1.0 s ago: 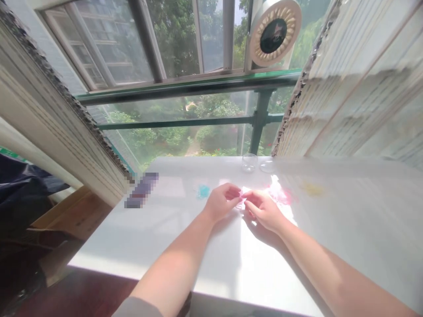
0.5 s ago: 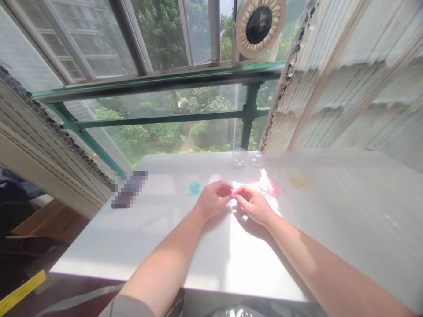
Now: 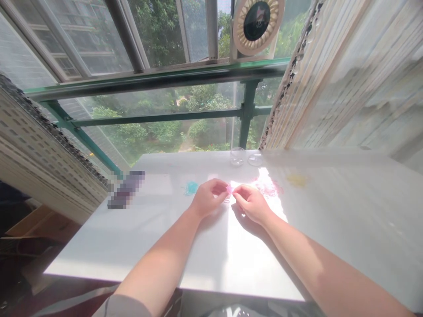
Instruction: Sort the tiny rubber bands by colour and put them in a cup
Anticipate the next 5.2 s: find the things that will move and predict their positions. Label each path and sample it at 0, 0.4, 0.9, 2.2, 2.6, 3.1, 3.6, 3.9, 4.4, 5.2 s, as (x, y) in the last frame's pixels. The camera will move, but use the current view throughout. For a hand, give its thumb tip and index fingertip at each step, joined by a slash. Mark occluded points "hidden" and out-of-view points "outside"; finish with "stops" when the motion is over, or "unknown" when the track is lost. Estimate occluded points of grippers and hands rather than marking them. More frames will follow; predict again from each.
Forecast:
left hand: (227, 194)/(228, 189) (228, 196)/(230, 190) (226, 194)/(226, 190) (217, 190)/(222, 187) (215, 188)/(222, 184) (161, 161)/(164, 156) (163, 179)/(162, 176) (166, 176)/(166, 177) (232, 200)/(234, 202) (231, 197)/(233, 198)
right hand: (234, 195)/(234, 198) (234, 195)/(235, 199) (235, 194)/(236, 196) (237, 194)/(239, 197) (238, 194)/(239, 198) (235, 197)/(239, 203) (236, 195)/(240, 205) (236, 195)/(240, 205) (235, 196)/(232, 196) (238, 193)/(238, 199)

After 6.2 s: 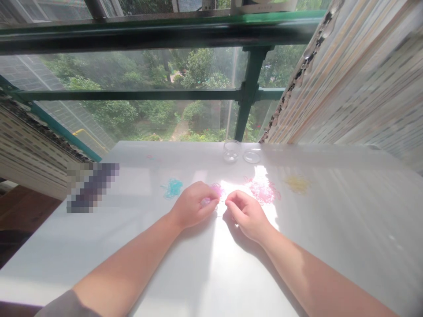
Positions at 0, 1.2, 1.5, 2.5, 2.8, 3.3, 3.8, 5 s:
left hand: (214, 199)/(216, 204) (188, 178)/(196, 175) (144, 169)/(145, 162) (163, 171)/(165, 173) (211, 198)/(211, 199) (220, 208)/(219, 209) (215, 203)/(214, 207) (206, 194)/(206, 197)
right hand: (228, 202)/(229, 208) (230, 201)/(233, 208) (229, 202)/(233, 211) (227, 203)/(232, 213) (223, 209)/(225, 212) (222, 210)/(222, 215) (227, 207)/(226, 211) (234, 201)/(236, 205)

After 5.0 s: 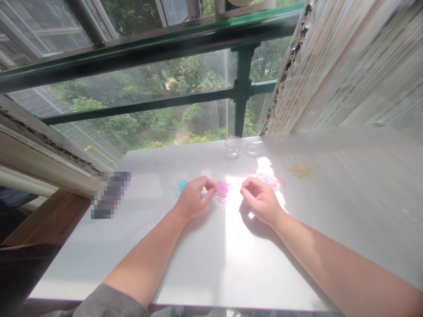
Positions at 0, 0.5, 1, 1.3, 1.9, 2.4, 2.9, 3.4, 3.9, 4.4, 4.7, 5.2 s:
left hand: (214, 189)/(214, 192) (181, 182)/(183, 184) (176, 179)/(180, 177) (176, 180)/(181, 180) (174, 175)/(172, 169) (160, 169)/(159, 164) (158, 166)/(161, 167) (165, 177)/(167, 178) (213, 196)/(208, 196) (222, 205)/(219, 202) (219, 201)/(219, 203) (214, 202)/(216, 205)
right hand: (241, 193)/(244, 196) (239, 192)/(242, 196) (238, 192)/(241, 196) (238, 193)/(241, 198) (238, 193)/(241, 197) (236, 191)/(241, 199) (236, 191)/(241, 199) (236, 192)/(241, 199) (226, 203)/(223, 199) (224, 201)/(226, 206) stops

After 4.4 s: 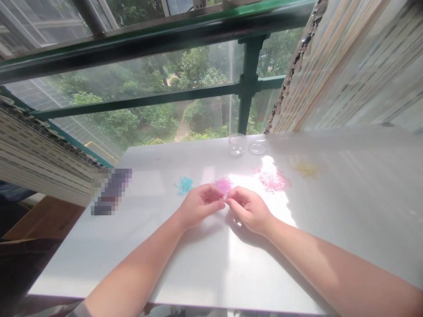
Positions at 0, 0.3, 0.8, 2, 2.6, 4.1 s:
left hand: (225, 204)/(222, 200) (222, 200)/(222, 202) (217, 200)/(219, 204) (179, 182)/(182, 180) (178, 178)/(182, 177) (165, 162)/(168, 163)

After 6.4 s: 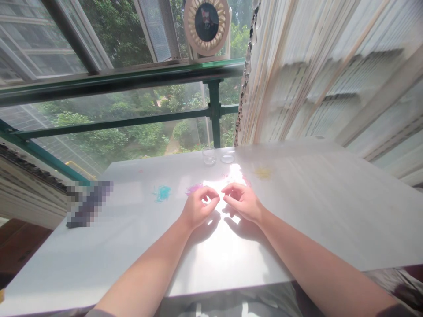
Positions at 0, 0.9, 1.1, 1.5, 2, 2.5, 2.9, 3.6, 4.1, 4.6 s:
left hand: (217, 198)/(218, 199) (214, 198)/(217, 198) (212, 196)/(213, 193) (208, 193)/(210, 192) (198, 187)/(198, 186) (181, 178)/(180, 177) (131, 163)/(131, 162) (144, 169)/(145, 171) (214, 195)/(216, 202) (216, 204)/(216, 210)
right hand: (223, 198)/(222, 195) (224, 196)/(225, 200) (228, 194)/(227, 199) (229, 193)/(226, 197) (247, 182)/(242, 183) (256, 175)/(250, 177) (254, 177)/(251, 180) (245, 185)/(244, 189) (228, 201)/(223, 197) (225, 202)/(225, 207)

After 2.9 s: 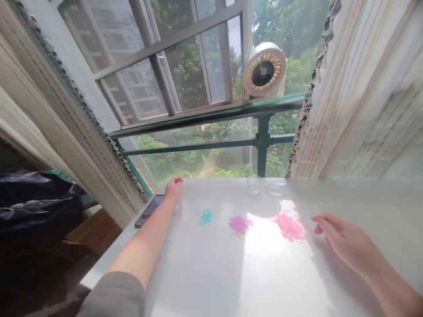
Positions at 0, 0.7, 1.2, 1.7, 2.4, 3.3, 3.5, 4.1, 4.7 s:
small clear plastic cup: (254, 186) (254, 186) (254, 186) (254, 186) (254, 186) (254, 186) (254, 186) (252, 183) (267, 231)
left hand: (184, 181)/(183, 179) (192, 187)/(192, 189) (264, 234)/(265, 244) (266, 246)/(265, 253) (256, 245)/(255, 248) (254, 244)/(254, 248) (252, 240)/(253, 246) (259, 190)/(248, 173) (273, 238)/(269, 212)
right hand: (320, 222)/(312, 225) (305, 232)/(303, 235) (283, 248)/(275, 239) (278, 248)/(278, 254) (299, 231)/(296, 235) (310, 228)/(298, 219) (313, 227)/(302, 218) (302, 229)/(295, 219) (342, 231)/(364, 210)

